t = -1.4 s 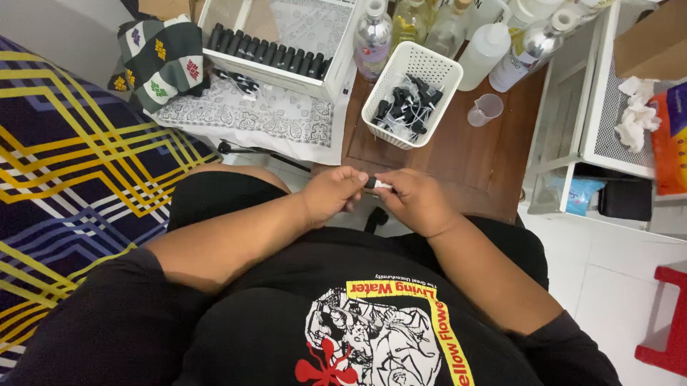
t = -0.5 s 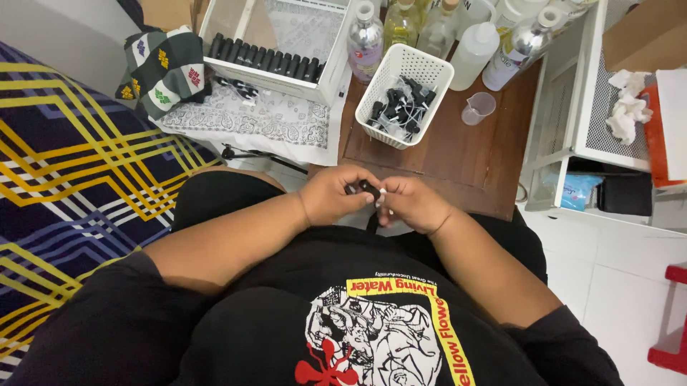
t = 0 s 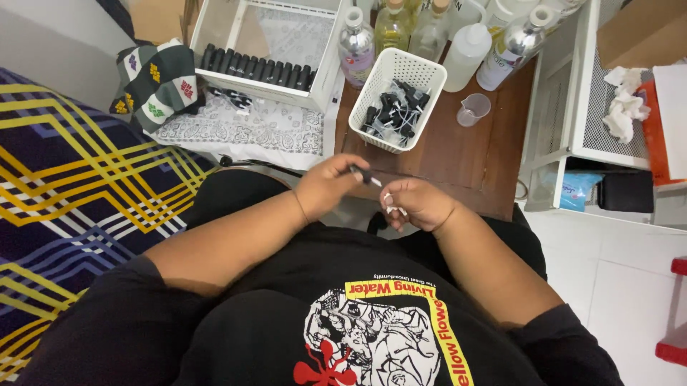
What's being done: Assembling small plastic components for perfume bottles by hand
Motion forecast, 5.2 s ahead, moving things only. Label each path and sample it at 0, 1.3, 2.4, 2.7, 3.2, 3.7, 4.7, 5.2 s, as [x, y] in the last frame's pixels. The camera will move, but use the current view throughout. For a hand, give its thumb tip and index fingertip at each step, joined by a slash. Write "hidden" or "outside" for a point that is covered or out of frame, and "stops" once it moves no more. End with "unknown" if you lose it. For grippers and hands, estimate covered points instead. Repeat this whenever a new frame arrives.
crumpled white tissue: [393, 208] [399, 177] [381, 201] [384, 189] [380, 198] [376, 179] [396, 170] [396, 177]
black spray pump head: [364, 175] [386, 172] hidden hidden hidden [364, 178] hidden hidden
left hand: [358, 175]/[367, 163] [389, 162]/[397, 164] [381, 192]/[379, 193] [382, 190]/[381, 184] [378, 198]/[377, 196] [379, 187]/[378, 176] [393, 166]/[386, 184] [392, 178]/[384, 167]
right hand: [383, 201]/[382, 205] [403, 175]/[404, 169] [382, 200]/[386, 193] [385, 191]/[388, 187] [381, 192]/[381, 192] [383, 184]/[381, 176] [399, 174]/[399, 171] [398, 178]/[396, 178]

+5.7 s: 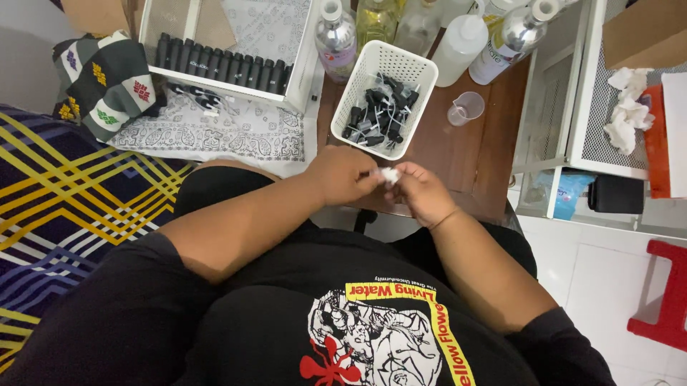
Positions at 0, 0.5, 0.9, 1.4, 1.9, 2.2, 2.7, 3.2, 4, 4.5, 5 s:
crumpled white tissue: [390, 175] [398, 175] [397, 186] [397, 193] [398, 194] [398, 194] [391, 179] [367, 199] [412, 172] [386, 191] [373, 191]
thin white dip tube: hidden hidden hidden hidden hidden hidden [266, 144] [397, 189] [380, 192] [384, 191] [406, 186]
left hand: [382, 178]/[369, 181] [342, 126]/[338, 107] [231, 128]/[232, 119] [191, 112]/[186, 89] [196, 104]/[202, 102] [206, 101]/[213, 111] [265, 123]/[279, 129] [361, 207]/[364, 214] [358, 210]/[361, 224] [363, 215]/[361, 231] [366, 202]/[368, 216]
right hand: [392, 175]/[390, 175] [404, 176]/[406, 173] [402, 186]/[403, 182] [400, 190]/[398, 185] [400, 192]/[397, 187] [401, 190]/[396, 186] [396, 183]/[390, 169] [364, 208]/[363, 191] [417, 168]/[416, 166] [387, 185]/[385, 181] [364, 193]/[364, 183]

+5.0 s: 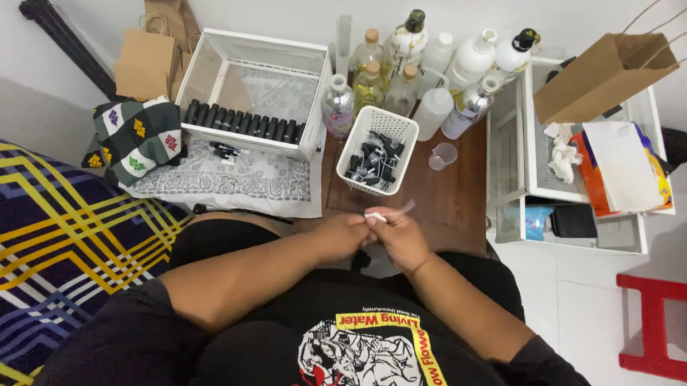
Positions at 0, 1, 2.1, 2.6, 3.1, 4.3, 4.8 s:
crumpled white tissue: [375, 217] hidden [395, 222] [394, 230] [385, 241] [429, 219] [428, 229]
black spray pump head: hidden [372, 226] [343, 200] [368, 235] [370, 241] [424, 204] [422, 214]
thin white dip tube: [403, 210] [354, 200] hidden [343, 199] [363, 207] [389, 195] [386, 207]
left hand: [370, 225]/[371, 239] [368, 216]/[369, 205] [338, 185]/[346, 208] [371, 216]/[359, 233] [379, 220]/[360, 241] [366, 220]/[363, 233] [359, 212]/[362, 221]
right hand: [367, 218]/[366, 210] [369, 226]/[371, 241] [383, 220]/[383, 208] [380, 235]/[380, 233] [357, 268]/[357, 228] [444, 201]/[416, 197] [441, 210]/[412, 207]

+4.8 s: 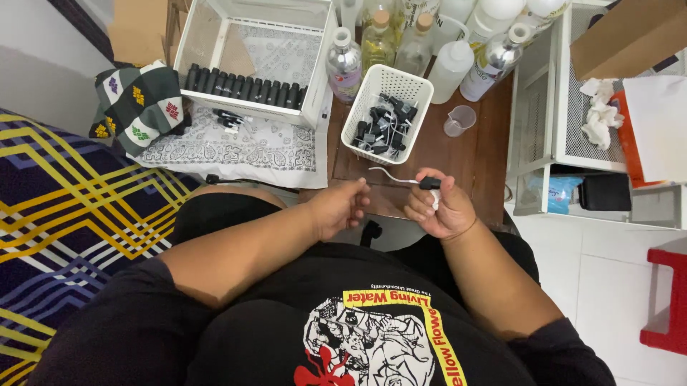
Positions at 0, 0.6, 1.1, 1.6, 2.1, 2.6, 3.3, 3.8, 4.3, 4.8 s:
crumpled white tissue: [435, 199] [418, 216] [414, 216] [436, 184] hidden hidden [408, 192] [392, 195] [392, 196] [381, 199]
black spray pump head: [429, 183] [408, 203] [400, 198] [431, 165] [412, 169] [384, 192] [384, 193] [381, 192] [380, 195] [372, 195]
thin white dip tube: [391, 176] [372, 195] [366, 186] [355, 135] hidden hidden hidden hidden hidden hidden
left hand: [364, 181]/[367, 191] [363, 179]/[369, 184] [358, 169]/[360, 171] [349, 131]/[357, 132] [380, 143]/[380, 149] [386, 179]/[400, 188] [390, 204]/[385, 193] [384, 197]/[380, 192] [383, 201]/[382, 197] [374, 198]/[373, 196]
right hand: [451, 179]/[419, 176] [423, 200]/[396, 196] [412, 200]/[391, 191] [453, 159]/[421, 152] [417, 173]/[406, 158] [382, 211]/[385, 167] [407, 204]/[406, 184] [389, 200]/[384, 182] [389, 202]/[385, 177] [378, 206]/[377, 191]

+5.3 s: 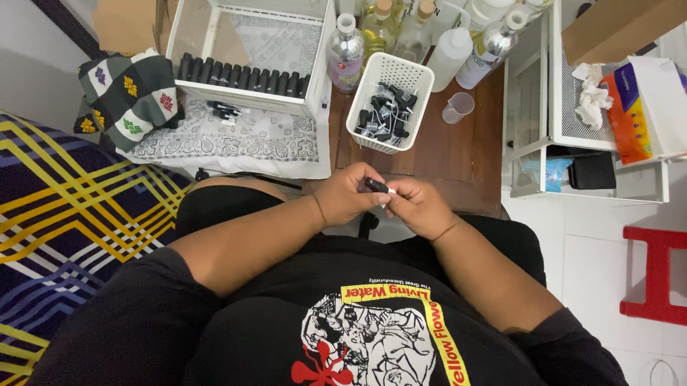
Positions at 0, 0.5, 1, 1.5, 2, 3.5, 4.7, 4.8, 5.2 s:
crumpled white tissue: [390, 197] [390, 210] [383, 177] [400, 162] [398, 166] [405, 155] [397, 160] stops
black spray pump head: [377, 187] [376, 187] [372, 170] [388, 172] [389, 167] hidden hidden hidden hidden
left hand: [388, 198]/[383, 182] [384, 197]/[383, 179] [381, 181]/[372, 178] [382, 178]/[385, 176] [387, 170]/[385, 166] [384, 140]/[381, 132] [388, 155]/[392, 163] [389, 152]/[391, 162] [383, 156]/[384, 167]
right hand: [385, 194]/[380, 198] [388, 200]/[387, 204] [382, 184]/[382, 168] [399, 168]/[396, 156] [396, 171]/[394, 159] [403, 159]/[406, 149] [402, 166]/[402, 155] [400, 168]/[402, 158] [393, 180]/[396, 159]

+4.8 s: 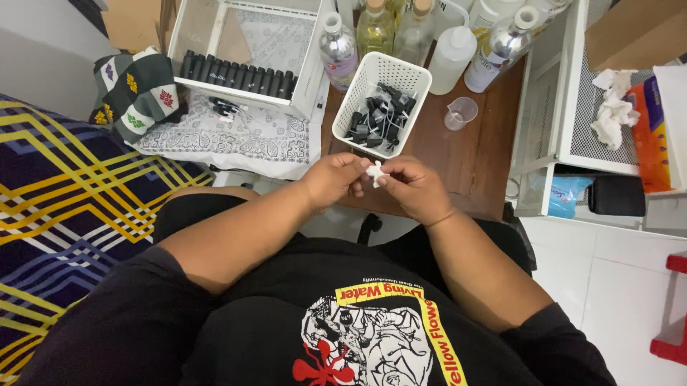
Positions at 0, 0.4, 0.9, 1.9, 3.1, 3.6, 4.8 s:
left hand: [369, 161]/[372, 171] [365, 165]/[367, 176] [369, 171]/[368, 178] [372, 175]/[371, 152] [373, 173]/[374, 167] [371, 167]/[373, 169] [377, 170]/[377, 157]
right hand: [380, 180]/[382, 169] [370, 192]/[376, 169] [377, 186]/[381, 174] [382, 177]/[381, 167] [383, 175]/[384, 173] [384, 177]/[384, 173] [392, 171]/[394, 167]

